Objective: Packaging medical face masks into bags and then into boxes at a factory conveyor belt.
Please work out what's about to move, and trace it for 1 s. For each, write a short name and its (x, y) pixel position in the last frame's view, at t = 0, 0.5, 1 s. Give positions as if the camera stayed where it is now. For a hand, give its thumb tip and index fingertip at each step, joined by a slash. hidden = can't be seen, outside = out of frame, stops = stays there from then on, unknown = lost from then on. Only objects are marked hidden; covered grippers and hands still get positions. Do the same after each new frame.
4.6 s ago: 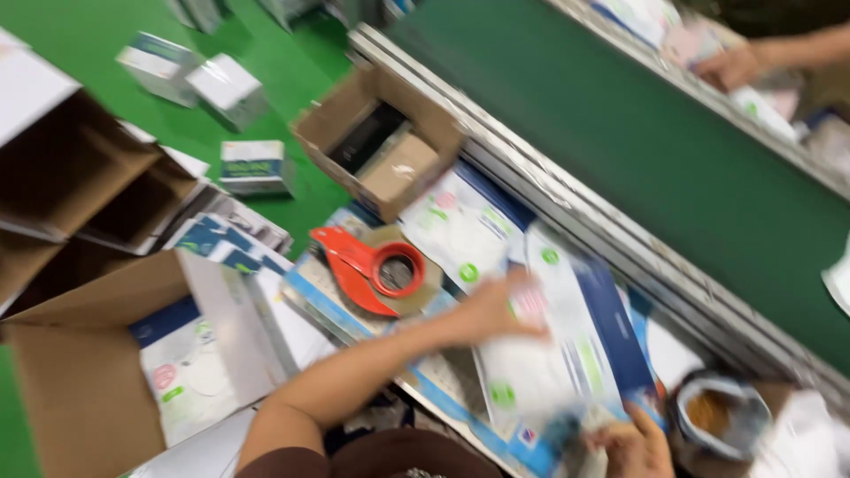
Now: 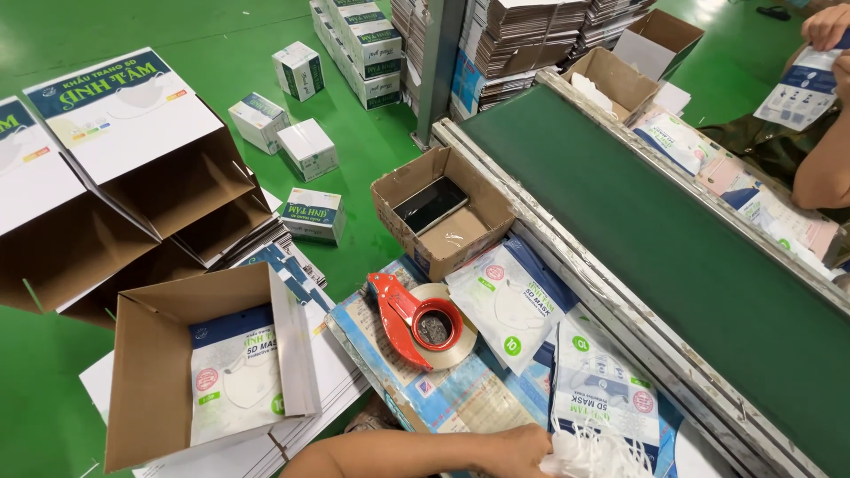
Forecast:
stack of white face masks: (595, 455) (584, 462) (577, 471)
left hand: outside/(569, 474) outside/(588, 468) outside/(571, 474)

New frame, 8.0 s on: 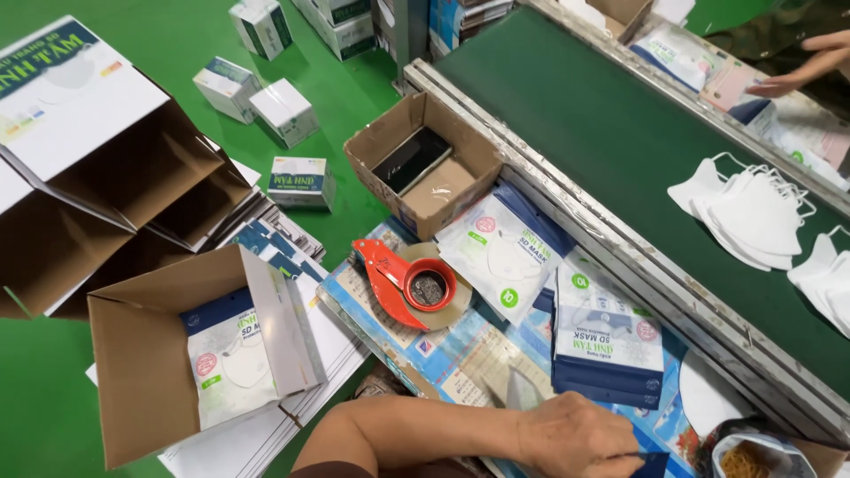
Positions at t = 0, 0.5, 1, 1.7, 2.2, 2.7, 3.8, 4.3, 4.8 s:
white and navy mask bag: (584, 425) (573, 413) (505, 261) (501, 242) stops
white and navy mask bag: (607, 339) (607, 339) (607, 339) (607, 339) (607, 339) (607, 339) (629, 355) (646, 387) (620, 438)
stack of white face masks: (741, 212) (741, 212) (741, 212) (683, 237) (569, 397) (551, 436) outside (657, 443) outside
left hand: (633, 471)/(611, 458) (577, 396)/(553, 332) (513, 266)/(510, 217) (608, 292)/(581, 222) (552, 423)/(574, 372) (539, 455)/(570, 422) (605, 386)/(611, 381) (634, 389)/(639, 386) (653, 474)/(654, 442)

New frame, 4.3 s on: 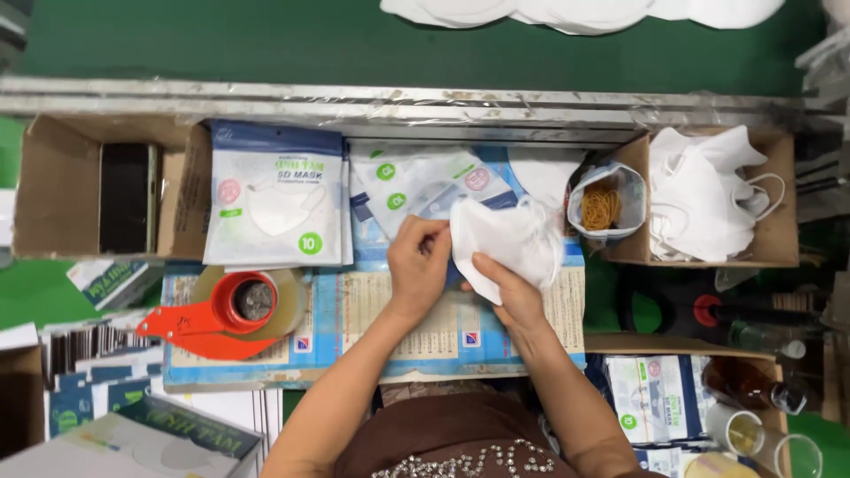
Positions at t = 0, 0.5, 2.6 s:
white and navy mask bag: (445, 226) (463, 282) (411, 271)
stack of white face masks: (505, 246) (518, 326) hidden
left hand: (447, 229)/(446, 225) (488, 299)/(472, 272) (384, 268)/(354, 228)
right hand: (479, 257)/(475, 241) (497, 305)/(494, 285) (487, 244)/(487, 245)

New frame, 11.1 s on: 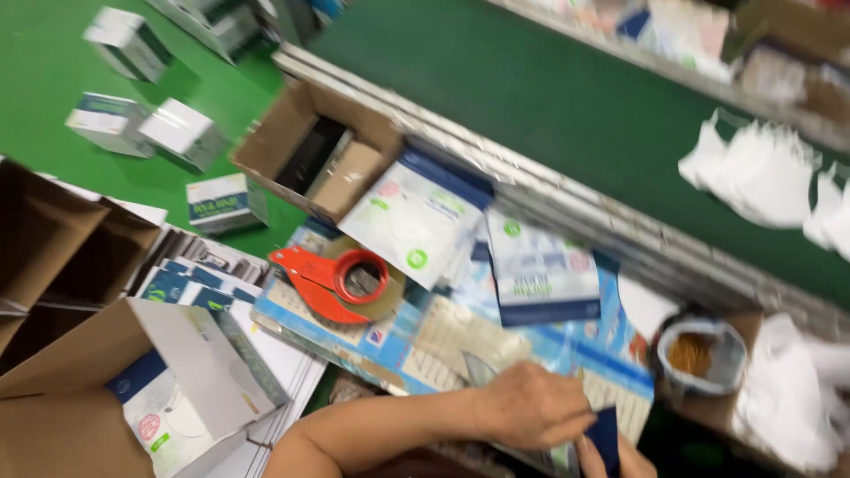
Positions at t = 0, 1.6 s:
white and navy mask bag: (551, 418) (468, 214)
left hand: (588, 422)/(572, 412) (467, 209)/(450, 174)
right hand: (589, 446)/(596, 427) (661, 181)/(741, 134)

